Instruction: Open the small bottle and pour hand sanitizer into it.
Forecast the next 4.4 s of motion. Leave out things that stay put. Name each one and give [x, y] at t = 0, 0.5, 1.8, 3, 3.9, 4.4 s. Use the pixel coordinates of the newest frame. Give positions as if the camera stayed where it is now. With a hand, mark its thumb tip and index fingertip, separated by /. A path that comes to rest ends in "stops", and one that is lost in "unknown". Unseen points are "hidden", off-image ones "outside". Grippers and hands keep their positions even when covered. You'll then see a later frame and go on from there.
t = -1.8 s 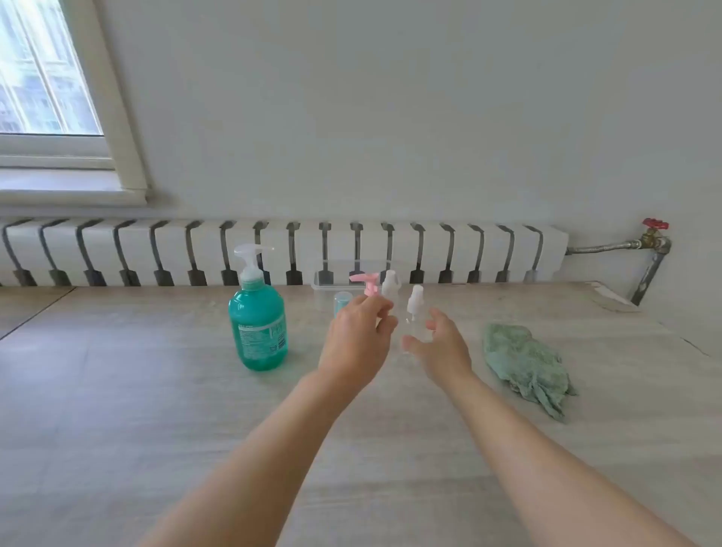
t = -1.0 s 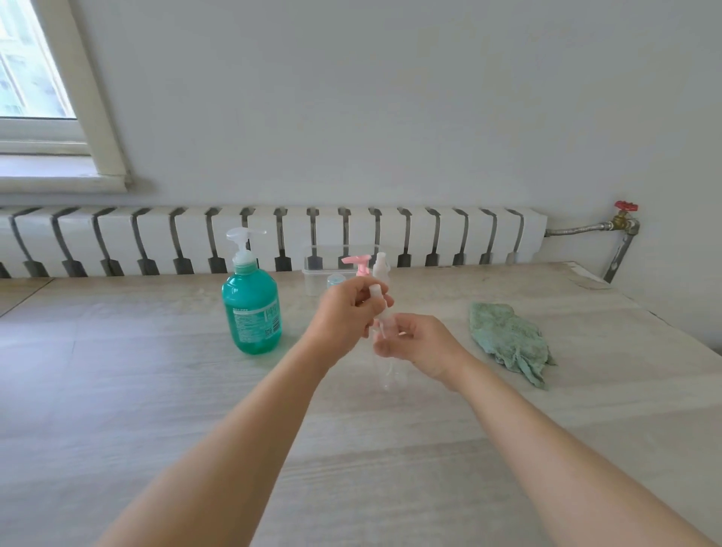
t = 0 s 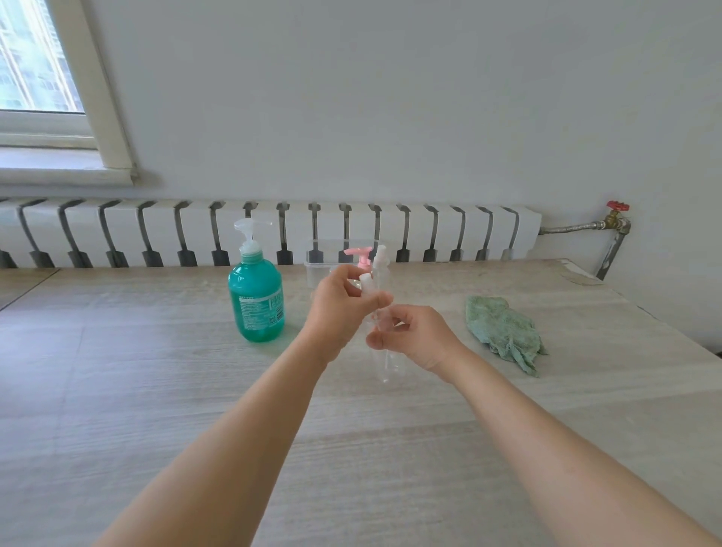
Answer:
small clear plastic bottle: [381, 342] [398, 344] [435, 330] [310, 305] [314, 294] [321, 289]
white spray cap with dip tube: [368, 286] [369, 294] hidden [359, 353] stops
teal hand sanitizer pump bottle: [256, 295] [256, 295] [256, 295] [268, 318] [275, 331] [276, 330]
left hand: [388, 290]/[373, 274] [394, 301]/[391, 280] [379, 347]/[366, 333] [270, 277]/[268, 268] [282, 223]/[291, 249] [286, 231]/[293, 254]
right hand: [361, 338]/[388, 339] [375, 347]/[383, 328] [422, 333]/[432, 308] [291, 298]/[305, 278] [289, 294]/[302, 269] [297, 282]/[307, 252]

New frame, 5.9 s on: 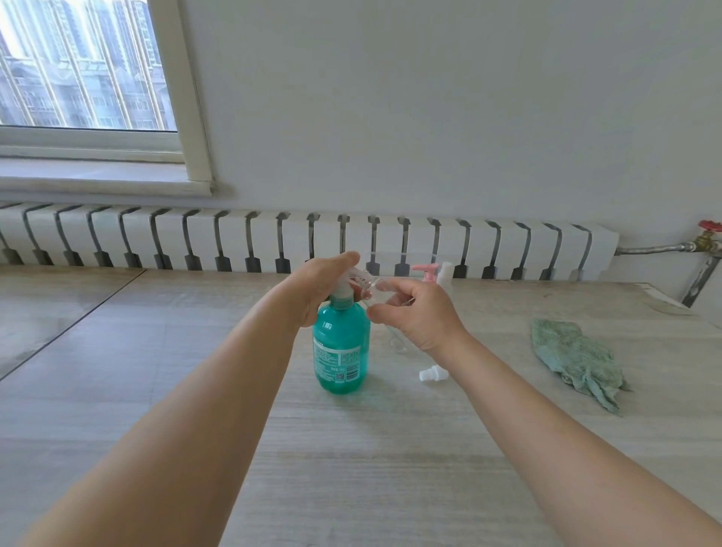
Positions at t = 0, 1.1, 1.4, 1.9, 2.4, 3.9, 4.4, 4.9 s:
left hand: [359, 257]/[355, 277] [364, 258]/[356, 278] [365, 256]/[355, 273] [354, 271]/[358, 276] [358, 257]/[358, 275] [360, 257]/[360, 278] [363, 259]/[361, 282] [358, 266]/[351, 278]

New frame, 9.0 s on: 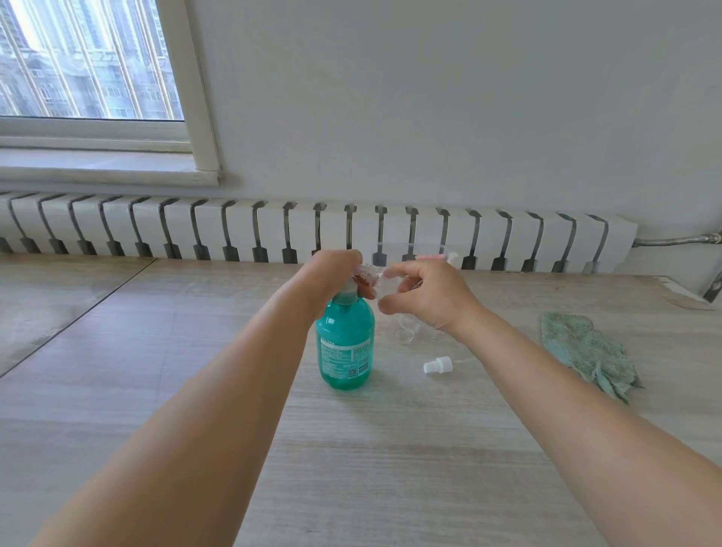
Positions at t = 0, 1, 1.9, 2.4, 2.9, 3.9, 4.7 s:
left hand: [362, 259]/[363, 269] [362, 293]/[350, 279] [358, 264]/[358, 292] [361, 284]/[348, 292] [357, 261]/[353, 290] [354, 276]/[347, 279] [355, 274]/[344, 281]

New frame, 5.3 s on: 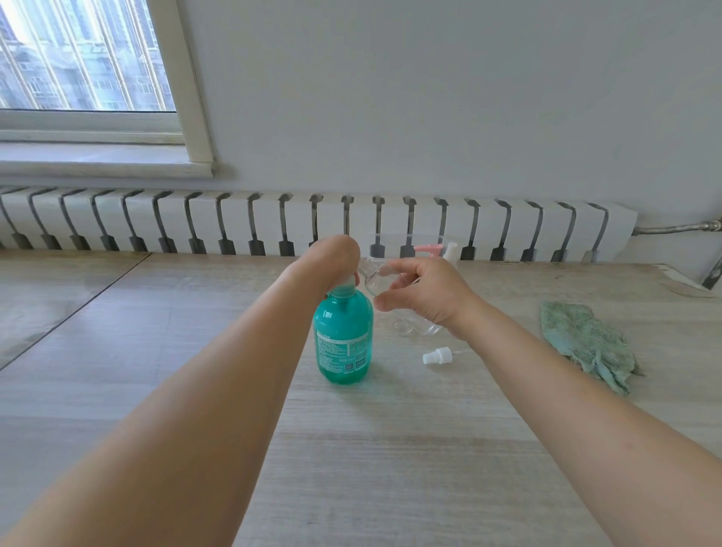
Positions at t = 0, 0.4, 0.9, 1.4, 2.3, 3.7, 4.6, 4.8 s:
left hand: [353, 261]/[348, 273] [352, 246]/[352, 277] [356, 262]/[347, 273] [355, 257]/[350, 277] [355, 258]/[350, 267] [355, 256]/[348, 265] [358, 255]/[351, 261] [363, 250]/[354, 265]

